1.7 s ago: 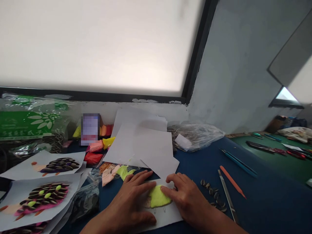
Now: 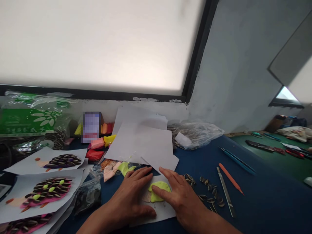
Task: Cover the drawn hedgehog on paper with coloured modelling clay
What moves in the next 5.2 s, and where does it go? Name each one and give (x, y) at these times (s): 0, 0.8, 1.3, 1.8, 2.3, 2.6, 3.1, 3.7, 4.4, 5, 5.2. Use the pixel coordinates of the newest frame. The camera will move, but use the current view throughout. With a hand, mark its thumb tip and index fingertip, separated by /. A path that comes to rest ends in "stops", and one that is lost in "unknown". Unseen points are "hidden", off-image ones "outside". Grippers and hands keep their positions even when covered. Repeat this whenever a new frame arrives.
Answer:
paper with yellow-green clay hedgehog: (158, 199) (158, 199) (158, 199) (158, 199) (157, 197) (156, 197) (156, 200) (152, 205) stops
packet of yellow-green clay: (125, 168) (125, 168) (125, 168) (125, 168) (125, 168) (125, 168) (125, 168) (125, 168) (127, 173) (131, 168) (131, 173)
left hand: (154, 216)/(156, 176) (155, 216)/(156, 177) (154, 216)/(155, 176) (151, 212)/(154, 175) (151, 210)/(154, 177) (150, 208)/(151, 176) (152, 208)/(152, 177) (137, 176)/(144, 172) (130, 167)/(136, 166) (128, 171)/(135, 165) (135, 173)/(134, 154)
right hand: (163, 196)/(152, 187) (157, 194)/(149, 187) (155, 196)/(148, 187) (171, 191)/(154, 181) (160, 217)/(154, 195) (161, 202)/(157, 182) (160, 201)/(156, 178) (164, 199)/(158, 179) (173, 183)/(163, 172) (137, 161)/(137, 156) (136, 160)/(138, 166)

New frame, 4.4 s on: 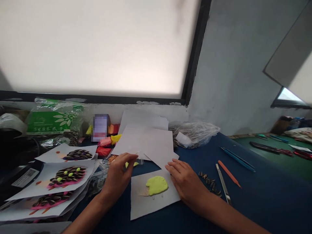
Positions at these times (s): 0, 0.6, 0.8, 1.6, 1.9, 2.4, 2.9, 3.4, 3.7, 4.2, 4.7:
packet of yellow-green clay: (132, 164) (135, 161) (135, 163) (135, 163) (129, 157) (126, 160) (125, 161) (143, 164) (142, 161) (127, 159) (121, 158)
packet of peach clay: hidden hidden hidden hidden hidden hidden hidden (143, 152) (140, 153) (128, 150) (120, 152)
dark clay in clear wrapper: hidden hidden hidden hidden hidden hidden hidden (134, 159) (127, 156) (120, 155) (125, 158)
left hand: (134, 159)/(139, 159) (132, 164)/(138, 159) (139, 164)/(137, 148) (126, 149)/(127, 145) (124, 152)/(129, 148) (119, 146)/(125, 143) (123, 143)/(125, 140) (143, 157)/(141, 155) (128, 156)/(130, 150) (124, 153)/(125, 148) (127, 155)/(129, 150)
right hand: (173, 175)/(163, 166) (140, 155)/(140, 152) (139, 153)/(141, 159) (138, 151)/(140, 147) (131, 151)/(133, 145) (105, 187)/(103, 180) (136, 161)/(134, 166) (147, 160)/(145, 160) (146, 160)/(145, 154) (144, 162)/(139, 159) (157, 154)/(154, 155)

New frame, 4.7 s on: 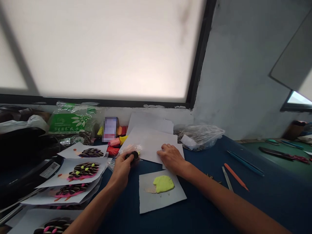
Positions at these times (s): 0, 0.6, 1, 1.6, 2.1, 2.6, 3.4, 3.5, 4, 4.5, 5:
dark clay in clear wrapper: (133, 157) (145, 166) (143, 165) (144, 166) (144, 165) (145, 164) (146, 165) (146, 165) (145, 164) (146, 165) (145, 168)
left hand: (135, 154)/(137, 150) (152, 161)/(150, 160) (151, 161)/(148, 157) (151, 159)/(147, 162) (151, 158)/(146, 163) (152, 159)/(148, 161) (149, 155)/(150, 161) (150, 157)/(150, 160) (151, 159)/(147, 159) (150, 156)/(149, 164) (150, 156)/(149, 167)
right hand: (163, 155)/(160, 156) (175, 158)/(169, 159) (173, 168)/(168, 171) (155, 156)/(152, 156) (153, 157)/(153, 157) (155, 158)/(155, 159) (156, 160)/(152, 160) (155, 160)/(153, 162) (149, 156)/(147, 157) (149, 159)/(147, 158) (148, 162)/(147, 161)

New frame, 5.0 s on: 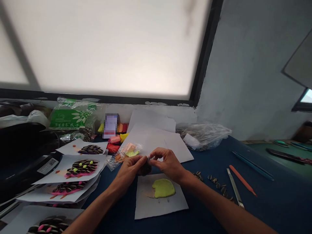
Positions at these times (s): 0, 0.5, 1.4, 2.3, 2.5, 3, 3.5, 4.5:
dark clay in clear wrapper: (145, 168) (146, 168) (137, 161) (135, 166) (135, 167) (135, 166) (143, 163) (150, 169)
left hand: (150, 155)/(149, 167) (152, 156)/(150, 167) (145, 151)/(145, 153) (146, 155)/(142, 164) (146, 155)/(142, 164) (145, 154)/(142, 163) (151, 154)/(149, 155) (158, 161)/(157, 165)
right hand: (149, 161)/(147, 160) (150, 161)/(147, 161) (152, 149)/(152, 154) (157, 157)/(160, 171) (158, 161)/(164, 172) (156, 167)/(160, 176) (160, 158)/(159, 161) (159, 163)/(157, 166)

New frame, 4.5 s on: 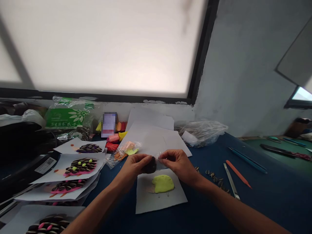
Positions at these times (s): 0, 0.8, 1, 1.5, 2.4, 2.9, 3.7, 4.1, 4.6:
dark clay in clear wrapper: (150, 165) (153, 170) (153, 169) (152, 169) (141, 161) stops
left hand: (157, 157)/(157, 162) (159, 158)/(157, 168) (160, 163)/(158, 168) (161, 162)/(157, 168) (151, 154)/(147, 155) (147, 155)/(145, 155) stops
right hand: (158, 159)/(157, 162) (159, 162)/(156, 165) (159, 161)/(156, 164) (159, 162)/(155, 165) (160, 154)/(155, 152) (156, 158)/(157, 163) (159, 161)/(158, 163) (157, 158)/(156, 159) (155, 159)/(162, 167)

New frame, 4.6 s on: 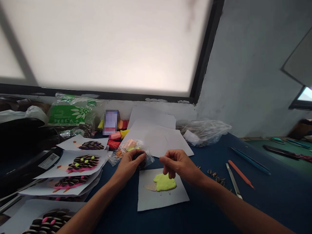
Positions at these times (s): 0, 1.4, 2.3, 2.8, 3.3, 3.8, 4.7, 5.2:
dark clay in clear wrapper: (141, 159) (136, 181) (135, 181) stops
left hand: (149, 153)/(147, 154) (144, 173)/(146, 173) stops
right hand: (157, 157)/(164, 165) (158, 167)/(159, 171) (155, 170)/(160, 178) (156, 168)/(160, 177) (158, 175)/(155, 178) (157, 174)/(157, 178) (156, 181)/(153, 184) (154, 181)/(152, 184)

